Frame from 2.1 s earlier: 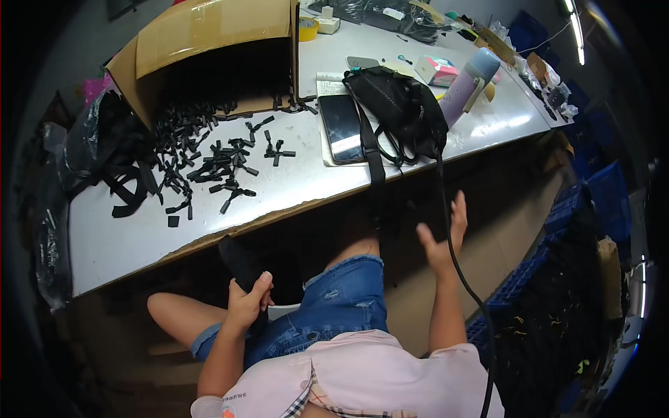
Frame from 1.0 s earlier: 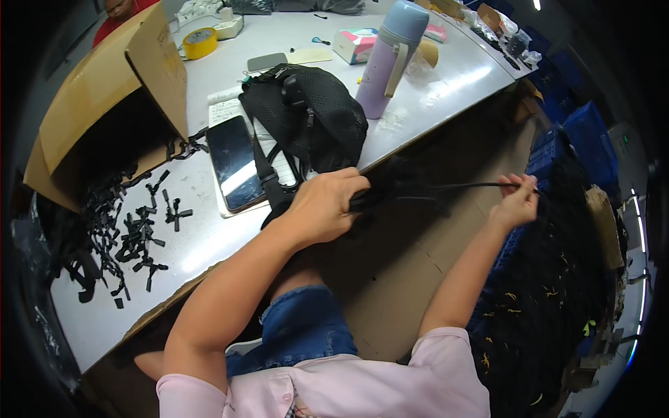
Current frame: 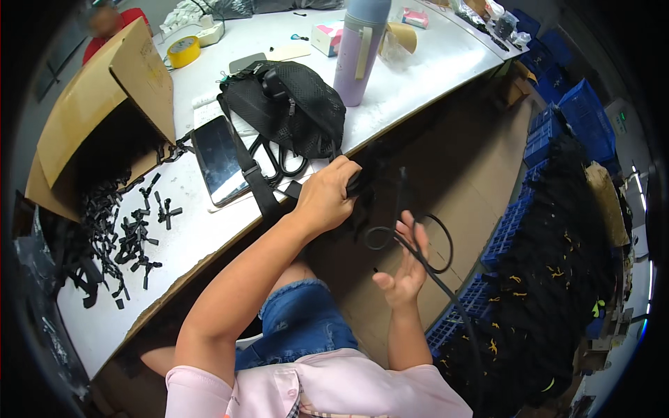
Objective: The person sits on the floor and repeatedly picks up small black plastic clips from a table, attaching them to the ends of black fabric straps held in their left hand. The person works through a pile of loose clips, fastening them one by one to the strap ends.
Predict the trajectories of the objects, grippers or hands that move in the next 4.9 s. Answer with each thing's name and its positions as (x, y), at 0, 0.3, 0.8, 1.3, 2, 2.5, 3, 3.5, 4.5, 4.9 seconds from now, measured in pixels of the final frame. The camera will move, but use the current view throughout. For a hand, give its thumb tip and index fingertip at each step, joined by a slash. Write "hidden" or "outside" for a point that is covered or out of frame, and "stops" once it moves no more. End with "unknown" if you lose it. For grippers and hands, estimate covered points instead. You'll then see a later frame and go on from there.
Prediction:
bundle of black fabric straps: (358, 183) (357, 176) (359, 197) (163, 314) (131, 350) (174, 322) (167, 341) (166, 326) (161, 333) (162, 335)
long black cord: (410, 242) (426, 258) (396, 276) (347, 263) stops
small black plastic clip: (155, 264) (155, 264) (155, 264) (155, 264) (155, 264) (155, 264) (155, 264) (151, 244) (171, 325) (176, 325)
left hand: (362, 185)/(355, 177) (346, 184)/(353, 167) (348, 209)/(368, 176) (192, 307)/(184, 290) (136, 341)/(153, 346) (189, 325)/(195, 324) (180, 330)/(182, 329) (179, 321)/(178, 315) (180, 330)/(176, 322) (179, 331)/(177, 322)
right hand: (378, 280)/(410, 225) (445, 260)/(432, 251) (399, 279)/(416, 253) (252, 343)/(245, 301) (181, 319)/(159, 302) (181, 312)/(172, 301) (182, 321)/(180, 312) (153, 238)/(153, 232) (181, 323)/(173, 316) (184, 326)/(186, 324)

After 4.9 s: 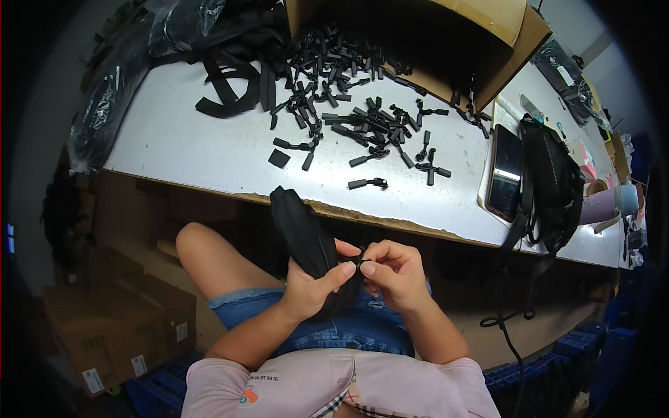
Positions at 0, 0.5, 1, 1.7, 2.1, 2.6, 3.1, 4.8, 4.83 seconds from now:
bundle of black fabric straps: (310, 246) (312, 253) (312, 250) (317, 258) (321, 255) (312, 262) (318, 236) stops
small black plastic clip: (361, 259) (358, 262) (359, 259) (362, 266) (361, 270) (360, 274) hidden hidden hidden
left hand: (350, 265)/(351, 251) (353, 266)/(356, 253) (355, 263)/(359, 252) (354, 281)/(351, 266) (357, 284)/(358, 278) (355, 278)/(355, 274) (347, 264)/(347, 258) (336, 240)/(352, 235) (340, 245)/(353, 238)
right hand: (365, 266)/(366, 266) (359, 269)/(360, 267) (361, 264)/(363, 263) (365, 277)/(371, 265) (365, 277)/(368, 268) (366, 280)/(370, 269) (357, 275)/(367, 241) (340, 282)/(347, 267) (343, 277)/(351, 264)

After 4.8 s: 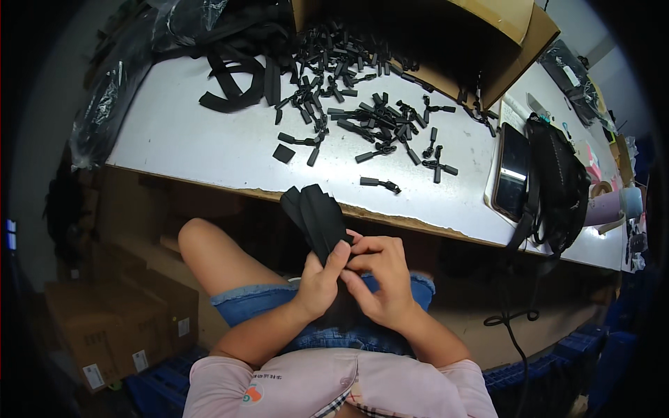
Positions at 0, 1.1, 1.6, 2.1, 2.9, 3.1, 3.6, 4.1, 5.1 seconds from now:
bundle of black fabric straps: (322, 230) (241, 218) (292, 227) (323, 238) (316, 237) (313, 239) (320, 244) (301, 248) (308, 243)
small black plastic clip: (378, 183) (378, 183) (378, 183) (378, 183) (375, 183) (372, 193) (357, 242) (361, 246) (360, 256)
pile of black plastic clips: (337, 60) (343, 56) (350, 83) (363, 97) stops
left hand: (343, 242)/(356, 236) (271, 224)/(284, 215) (323, 240)/(333, 230) (355, 259)/(353, 251) (346, 247)/(350, 245) (352, 253)/(351, 247) (358, 261)/(358, 252) (352, 259)/(350, 243) (354, 263)/(355, 250)
right hand: (346, 275)/(354, 262) (334, 59)/(344, 38) (368, 132)/(375, 100) (369, 257)/(370, 254) (399, 205)/(397, 190) (390, 216)/(390, 207) (372, 255)/(371, 248) (361, 261)/(366, 253) (363, 264)/(362, 265)

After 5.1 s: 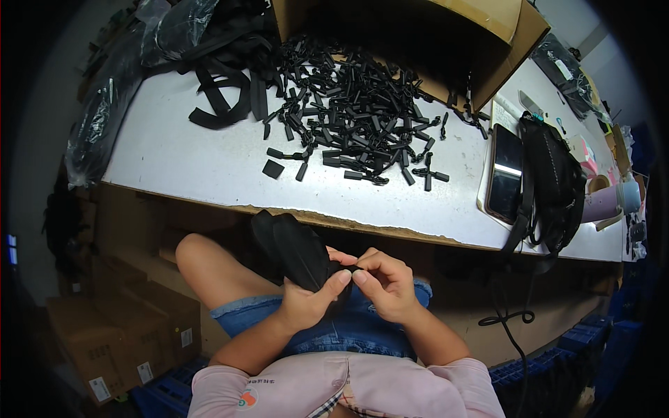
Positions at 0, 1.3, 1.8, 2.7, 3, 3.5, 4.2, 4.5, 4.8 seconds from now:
bundle of black fabric straps: (302, 256) (295, 279) (303, 266) (292, 266) (299, 246) (304, 246) (302, 256) (295, 253) (288, 258)
small black plastic clip: (353, 269) (352, 285) (348, 280) (343, 274) hidden hidden hidden hidden hidden
small black plastic clip: (363, 177) (363, 177) (363, 177) (363, 177) (361, 177) (342, 245) stops
left hand: (348, 274)/(349, 261) (345, 291)/(344, 284) (342, 278)/(340, 275) (340, 281)/(332, 273) (330, 257)/(332, 254) (349, 266)/(346, 257) (344, 268)/(340, 260) (340, 266)/(338, 252) (336, 267)/(335, 253)
right hand: (357, 275)/(356, 276) (354, 293)/(358, 283) (349, 287)/(352, 281) (349, 273)/(349, 275) (383, 210)/(378, 189) (364, 260)/(362, 249) (358, 265)/(353, 255) (353, 268)/(352, 257) (352, 265)/(354, 259)

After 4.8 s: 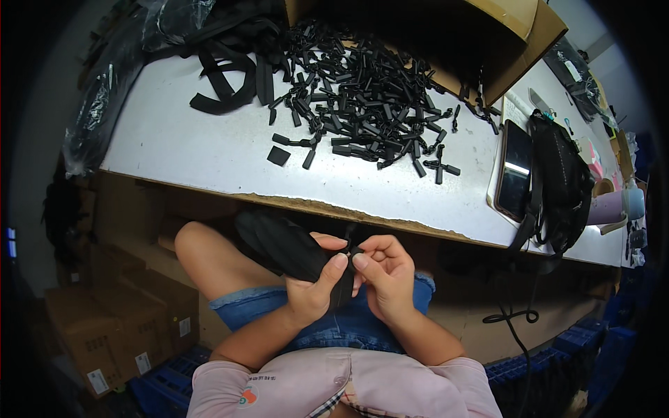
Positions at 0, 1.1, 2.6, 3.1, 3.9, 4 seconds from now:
bundle of black fabric straps: (293, 250) (302, 247) (330, 244) (326, 241) (324, 227) (335, 226)
small black plastic clip: (351, 242) (356, 259) hidden hidden hidden hidden
left hand: (343, 261)/(342, 246) (350, 266)/(351, 252) (340, 276)/(352, 273) (344, 271)/(357, 267) (325, 261)/(356, 236) (346, 264)/(364, 233)
right hand: (359, 259)/(361, 252) (357, 267)/(357, 265) (372, 233)/(369, 227) (346, 246)/(346, 232) (373, 278)/(359, 263) (359, 253)/(347, 236)

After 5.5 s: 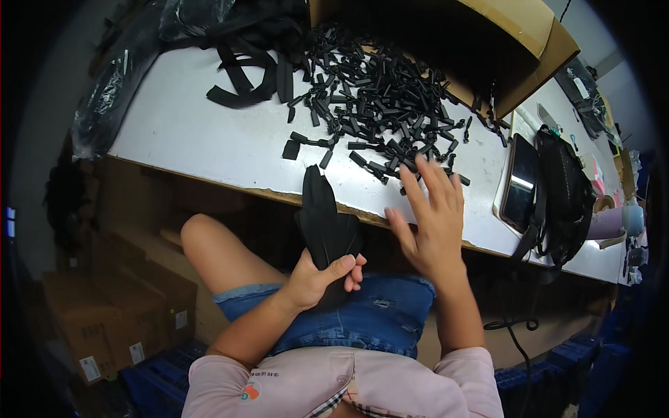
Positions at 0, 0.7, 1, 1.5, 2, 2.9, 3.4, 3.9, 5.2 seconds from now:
bundle of black fabric straps: (327, 232) (309, 269) (323, 229) (327, 231) (317, 234) (318, 231) (316, 236) (318, 236) (311, 225)
small black plastic clip: hidden (416, 184) (412, 185) (372, 253) (373, 253) (368, 256) (368, 261) (366, 268) hidden
left hand: (355, 258)/(363, 259) (363, 271)/(362, 260) (358, 252)/(359, 245) (368, 262)/(368, 254) (365, 259)/(364, 244) (359, 263)/(363, 248) (363, 267)/(368, 252) (356, 267)/(359, 265) (345, 246)/(347, 240)
right hand: (395, 213)/(408, 178) (375, 259)/(376, 255) (407, 196)/(412, 189) (388, 262)/(382, 248) (374, 262)/(378, 255) (371, 261)/(374, 262) (370, 269)/(370, 269) (367, 275)/(373, 269) (394, 190)/(396, 185)

